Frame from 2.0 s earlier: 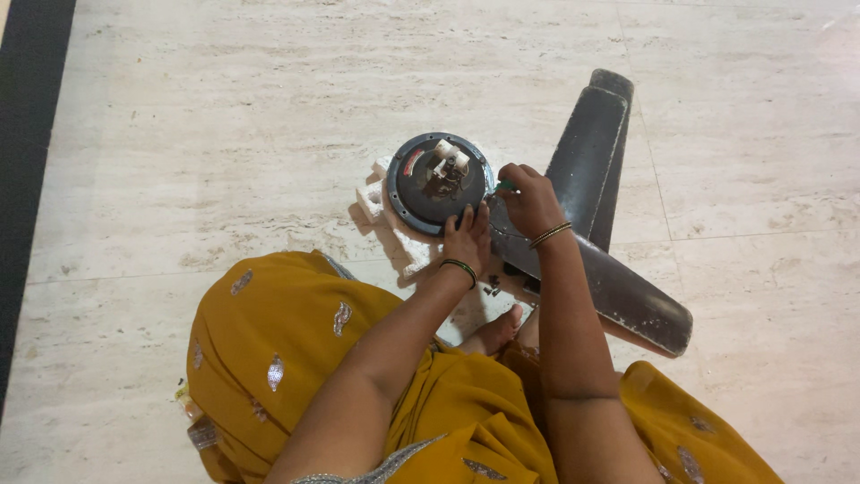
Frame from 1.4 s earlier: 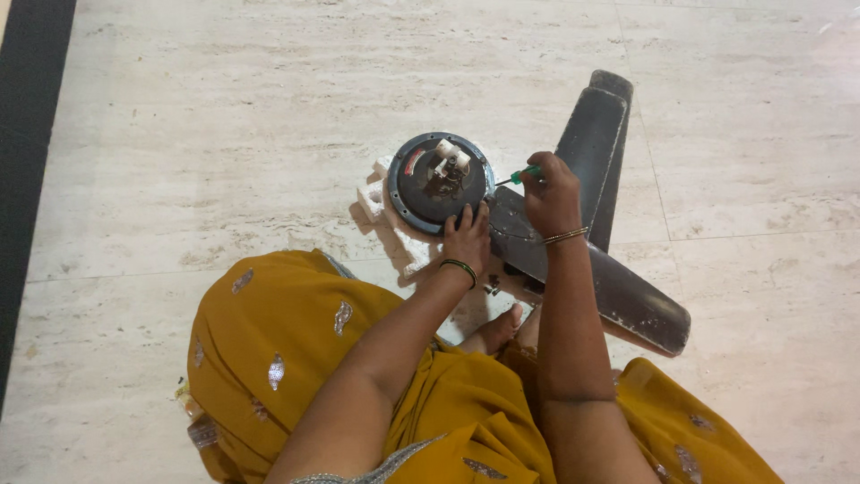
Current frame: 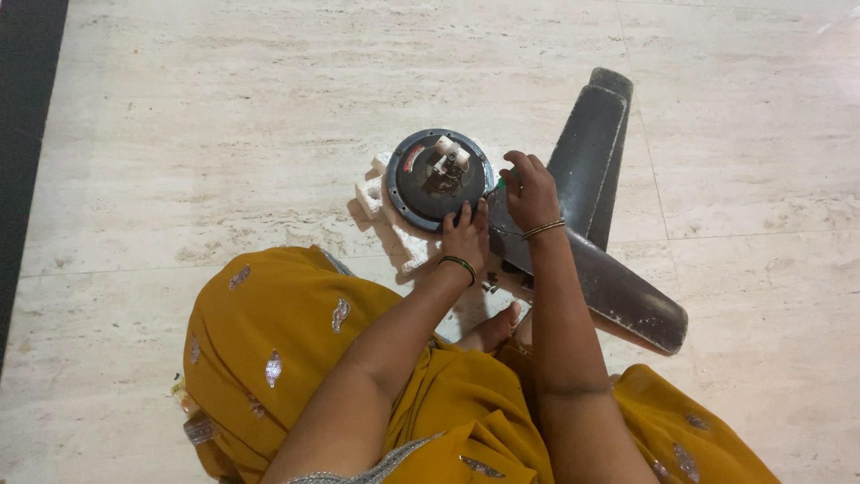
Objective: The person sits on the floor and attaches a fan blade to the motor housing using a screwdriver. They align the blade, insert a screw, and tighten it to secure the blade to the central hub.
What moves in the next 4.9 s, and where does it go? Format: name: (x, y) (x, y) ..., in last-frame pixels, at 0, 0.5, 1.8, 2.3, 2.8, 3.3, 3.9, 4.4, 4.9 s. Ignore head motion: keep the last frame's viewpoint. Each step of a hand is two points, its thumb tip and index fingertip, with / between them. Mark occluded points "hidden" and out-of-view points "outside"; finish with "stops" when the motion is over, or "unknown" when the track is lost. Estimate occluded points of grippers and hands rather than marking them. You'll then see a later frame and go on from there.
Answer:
green-handled screwdriver: (503, 183) (505, 182) (497, 183) (499, 179) (503, 174) (509, 173) (532, 184) hidden hidden
left hand: (486, 238)/(484, 207) (485, 237)/(484, 208) (484, 235)/(484, 209) (485, 234)/(486, 207) (507, 234)/(502, 236) (493, 228)/(502, 243) (489, 231)/(496, 240) (493, 233)/(500, 243) (488, 236)/(484, 239)
right hand: (505, 173)/(509, 162) (507, 177)/(514, 170) (500, 176)/(501, 166) (501, 172)/(504, 162) (502, 170)/(505, 159) (497, 160)/(515, 159) (519, 175)/(519, 169) (490, 185)/(494, 183) (490, 185)/(495, 184)

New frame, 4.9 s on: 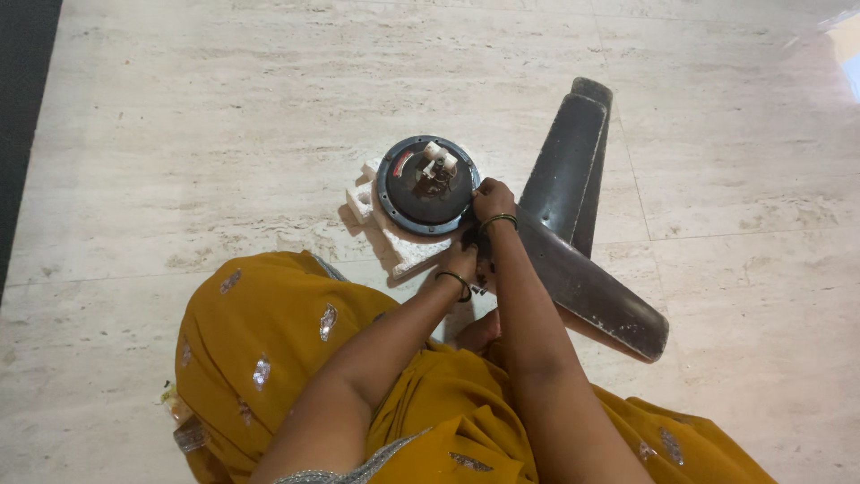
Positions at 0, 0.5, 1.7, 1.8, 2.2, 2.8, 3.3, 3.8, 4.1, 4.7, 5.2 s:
left hand: (475, 243)/(471, 246) (472, 232)/(472, 210) (471, 242)/(469, 219) (472, 243)/(468, 221) (475, 245)/(469, 218) (476, 248)/(472, 223) (476, 246)/(473, 224) (478, 253)/(472, 229) (480, 254)/(472, 222) stops
right hand: (475, 192)/(480, 192) (475, 191)/(479, 195) (469, 192)/(473, 193) (470, 193)/(474, 194) (469, 193)/(474, 196) (468, 191)/(474, 195) (467, 190)/(473, 194) (471, 193)/(476, 195) (470, 191)/(476, 194) (500, 196)/(496, 184) (532, 184)/(545, 173)

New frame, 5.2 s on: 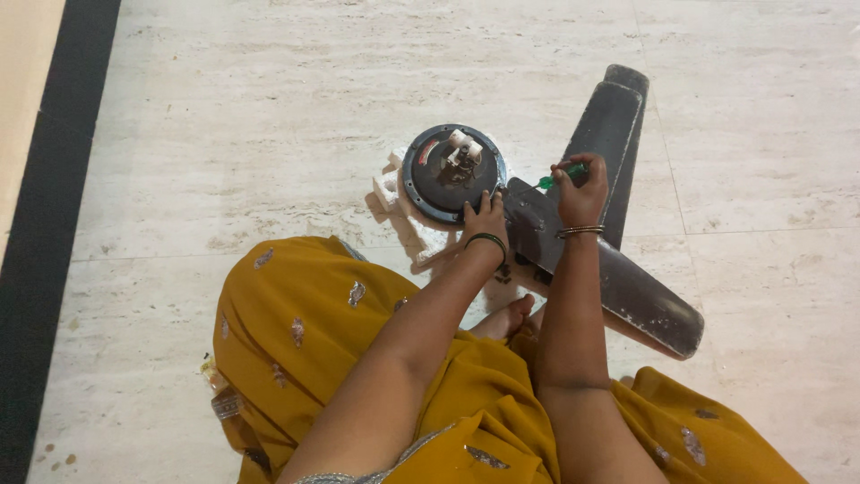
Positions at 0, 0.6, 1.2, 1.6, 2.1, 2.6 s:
green-handled screwdriver: (552, 179) (530, 174) (526, 174) (519, 174) stops
right hand: (559, 170)/(573, 159) (530, 169)/(540, 158) (525, 172)/(531, 160) (513, 168)/(525, 160) (516, 171)/(522, 161) (509, 174)/(517, 158)

